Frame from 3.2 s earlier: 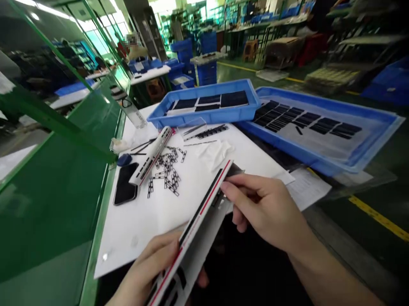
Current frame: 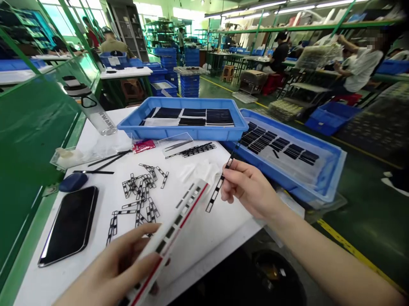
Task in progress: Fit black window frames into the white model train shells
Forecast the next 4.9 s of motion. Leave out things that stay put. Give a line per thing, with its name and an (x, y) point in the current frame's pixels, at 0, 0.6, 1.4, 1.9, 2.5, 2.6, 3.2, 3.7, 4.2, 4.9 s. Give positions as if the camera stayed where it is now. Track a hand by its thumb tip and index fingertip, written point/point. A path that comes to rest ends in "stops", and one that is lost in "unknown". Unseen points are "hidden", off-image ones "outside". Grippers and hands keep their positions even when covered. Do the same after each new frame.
white model train shell with red stripe: (165, 241) (160, 267) (160, 257) (158, 262) (171, 259) (173, 259) (171, 256) (172, 258) (175, 265) (176, 269)
long black slotted window frame: (219, 184) (220, 214) (217, 215) (203, 216) (196, 224) (197, 222) (190, 215) (193, 219) (193, 223) (192, 230)
left hand: (157, 250)/(158, 231) (177, 256)/(186, 223) (178, 257)/(189, 224) (178, 276)/(191, 225) (183, 260)/(190, 226) (183, 259)/(188, 226) (178, 254)/(180, 225) (180, 262)/(179, 228) (180, 262)/(180, 228) (179, 268)/(183, 234)
right hand: (221, 170)/(223, 176) (214, 206)/(215, 209) (215, 210)/(208, 213) (193, 226)/(197, 220) (190, 227)/(207, 190) (189, 229)/(215, 183) (176, 245)/(197, 194) (182, 235)/(182, 215) (188, 222)/(187, 211) (192, 212)/(192, 198)

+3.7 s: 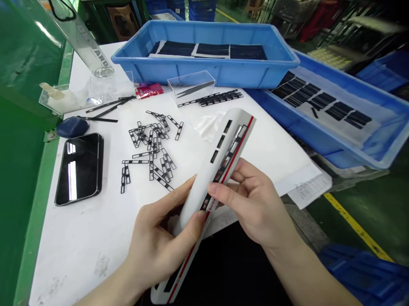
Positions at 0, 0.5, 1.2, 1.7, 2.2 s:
white model train shell with red stripe: (201, 208) (204, 215) (207, 220) (197, 237) (199, 237)
long black slotted window frame: (224, 167) (224, 172) (225, 179) (207, 201) (209, 197)
left hand: (203, 213)/(204, 177) (205, 213)/(203, 178) (205, 219)/(206, 186) (206, 217)/(212, 181) (206, 216)/(211, 183)
right hand: (209, 185)/(209, 162) (223, 168)/(219, 155) (233, 152)/(229, 136) (203, 209)/(199, 191) (200, 207)/(205, 183)

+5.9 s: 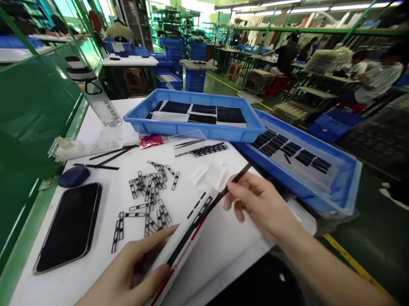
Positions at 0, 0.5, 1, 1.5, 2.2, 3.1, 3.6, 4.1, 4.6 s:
white model train shell with red stripe: (176, 255) (164, 273) (156, 297) (155, 293) (171, 273) (182, 262) (195, 275) outside outside
long black slotted window frame: (193, 225) (191, 224) (193, 236) (192, 230) (196, 225) hidden hidden hidden hidden
dark tinted window strip: (221, 196) (195, 231) (212, 236) (203, 218) (203, 221) (198, 233) (212, 242) (227, 270) (221, 275)
left hand: (165, 262)/(168, 231) (170, 264)/(180, 225) (175, 289)/(187, 229) (174, 281)/(185, 228) (171, 281)/(182, 225) (180, 264)/(177, 230) (180, 281)/(179, 243) unknown
right hand: (227, 183)/(227, 189) (200, 220)/(199, 219) (206, 236)/(193, 231) (197, 221)/(197, 212) (202, 220)/(208, 217) (216, 199)/(219, 179) (235, 208)/(229, 185) (238, 232)/(231, 203) (234, 255)/(236, 215)

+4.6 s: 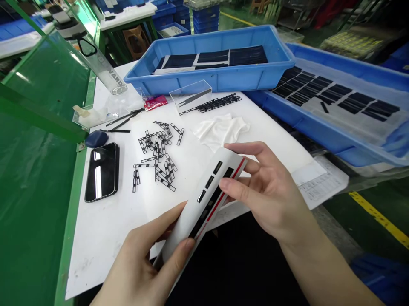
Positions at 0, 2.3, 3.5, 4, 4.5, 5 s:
white model train shell with red stripe: (190, 231) (192, 221) (189, 235) (215, 267) (239, 280) (235, 282)
dark tinted window strip: (211, 204) (200, 199) (182, 206) (203, 243) (227, 257) (225, 257)
left hand: (192, 238)/(191, 205) (201, 228)/(198, 207) (191, 223)/(194, 200) (205, 249)/(208, 223) (231, 259)/(230, 232) (225, 256)/(232, 237)
right hand: (218, 183)/(226, 151) (191, 213)/(200, 160) (193, 223)/(174, 208) (216, 258)/(200, 261) (244, 276)/(233, 288) (235, 283)/(216, 263)

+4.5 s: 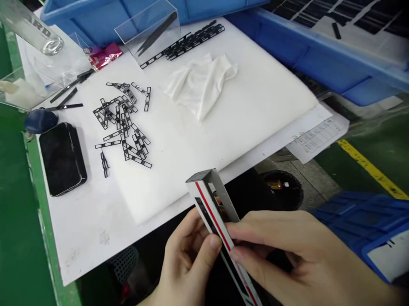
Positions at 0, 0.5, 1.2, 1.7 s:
white model train shell with red stripe: (227, 251) (221, 258) (212, 272) (214, 265)
dark tinted window strip: (213, 229) (209, 233) (201, 255) (201, 241)
left hand: (218, 231)/(216, 203) (209, 232)/(216, 210) (192, 233)/(198, 208) (194, 211)/(202, 200)
right hand: (232, 246)/(220, 260) (222, 257)/(199, 241) (212, 255)/(212, 278) (208, 244)/(198, 254)

